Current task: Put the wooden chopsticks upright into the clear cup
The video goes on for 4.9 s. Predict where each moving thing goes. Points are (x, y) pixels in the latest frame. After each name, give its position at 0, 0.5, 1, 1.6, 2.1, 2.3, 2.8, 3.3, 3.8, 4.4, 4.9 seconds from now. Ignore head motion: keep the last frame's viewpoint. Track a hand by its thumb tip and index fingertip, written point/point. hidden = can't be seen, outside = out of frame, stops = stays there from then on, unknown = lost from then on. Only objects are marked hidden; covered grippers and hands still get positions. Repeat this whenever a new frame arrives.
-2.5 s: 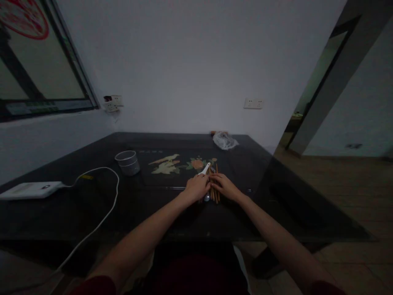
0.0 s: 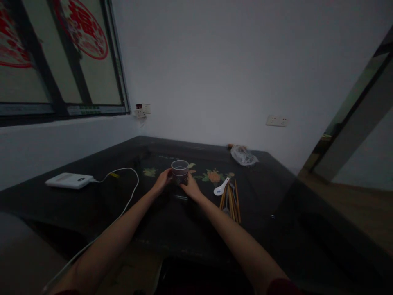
clear plastic cup: (180, 172) (201, 180) (207, 183) stops
bunch of wooden chopsticks: (223, 199) (223, 199) (223, 199) (223, 199) (223, 199) (223, 199) (223, 199) (223, 199) (223, 199) (231, 198) (231, 199)
left hand: (170, 171)/(174, 169) (188, 177)/(193, 175) unknown
right hand: (178, 184)/(181, 169) (205, 196)/(207, 177) (214, 198)/(214, 182) (212, 198)/(212, 189) (212, 196)/(212, 182) (212, 197)/(212, 183) (210, 199)/(212, 182) (216, 194)/(216, 180) (239, 186)/(236, 185) (228, 192)/(227, 193) (225, 196)/(225, 196)

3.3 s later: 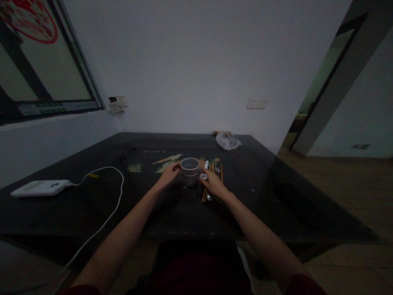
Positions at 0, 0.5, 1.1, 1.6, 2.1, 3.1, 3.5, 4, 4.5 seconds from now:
bunch of wooden chopsticks: (204, 193) (204, 193) (209, 180) stops
left hand: (181, 170)/(185, 166) (189, 159)/(191, 157) (208, 190)/(204, 194) stops
right hand: (201, 179)/(199, 166) (222, 169)/(220, 169) (213, 176)/(212, 177) (210, 180)/(210, 180) stops

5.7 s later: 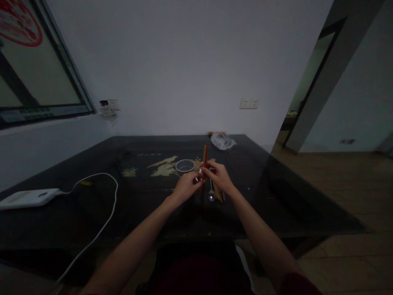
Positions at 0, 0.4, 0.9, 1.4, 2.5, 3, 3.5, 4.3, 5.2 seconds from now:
bunch of wooden chopsticks: (204, 166) (204, 167) (204, 169) (204, 170) (214, 155) (187, 151) (188, 156) stops
left hand: (204, 181)/(204, 181) (204, 181)/(203, 182) (199, 175)/(201, 175) (177, 167)/(173, 157) (190, 181)/(183, 168) (191, 183)/(185, 169) stops
right hand: (202, 168)/(200, 168) (201, 171)/(199, 169) (202, 170)/(201, 169) (203, 168)/(202, 168) (214, 154)/(213, 153) (185, 151)/(187, 151) (186, 157)/(188, 157) stops

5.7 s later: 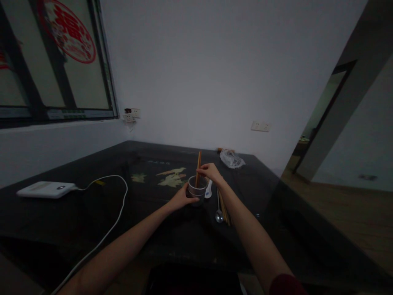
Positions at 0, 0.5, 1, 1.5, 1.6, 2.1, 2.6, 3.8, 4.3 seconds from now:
left hand: (199, 200)/(195, 181) (199, 200)/(195, 181) (199, 200)/(196, 181) (199, 200)/(196, 182) (199, 200)/(196, 182) (199, 200)/(196, 182) (199, 200)/(195, 184) (186, 177)/(184, 168) (221, 213)/(226, 211)
right hand: (197, 170)/(198, 173) (198, 168)/(198, 169) (197, 169)/(198, 169) (197, 168)/(198, 168) (197, 168)/(198, 168) (197, 169)/(198, 168) (217, 179)/(215, 179) (226, 190)/(226, 193) (226, 194)/(225, 195)

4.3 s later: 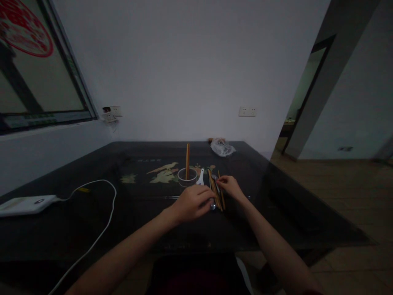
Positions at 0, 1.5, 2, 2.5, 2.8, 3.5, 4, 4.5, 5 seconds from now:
left hand: (210, 201)/(215, 199) (211, 191)/(211, 188) (207, 191)/(209, 189) (208, 190)/(210, 188) (211, 190)/(210, 189) (214, 189)/(210, 188) (214, 189)/(211, 188) (214, 188)/(211, 186) (216, 185)/(211, 186)

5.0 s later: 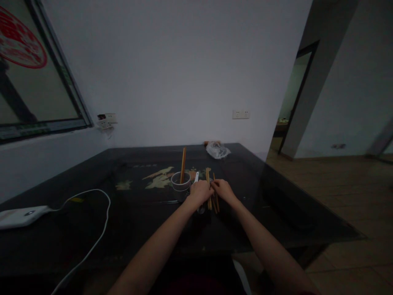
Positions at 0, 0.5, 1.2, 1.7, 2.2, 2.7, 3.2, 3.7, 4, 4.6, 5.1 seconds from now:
bunch of wooden chopsticks: (209, 189) (206, 186) (189, 183) (189, 184) (189, 184) (186, 182) (164, 148) (174, 161) (176, 164) (177, 165) (179, 166)
left hand: (211, 187)/(206, 188) (206, 189)/(202, 190) (189, 179)/(189, 178) (189, 180)/(189, 180) (190, 180)/(189, 181) (186, 176)/(184, 176) (163, 142)/(163, 142) (177, 157)/(175, 158) (179, 161)/(178, 162) (179, 163)/(179, 164) (180, 164)/(179, 166)
right hand: (212, 183)/(211, 187) (204, 177)/(206, 184) (188, 185)/(187, 187) (187, 187)/(186, 188) (187, 187)/(187, 190) (187, 187)/(186, 187) (196, 175)/(196, 174) (183, 194)/(189, 175) (181, 196)/(187, 175) stops

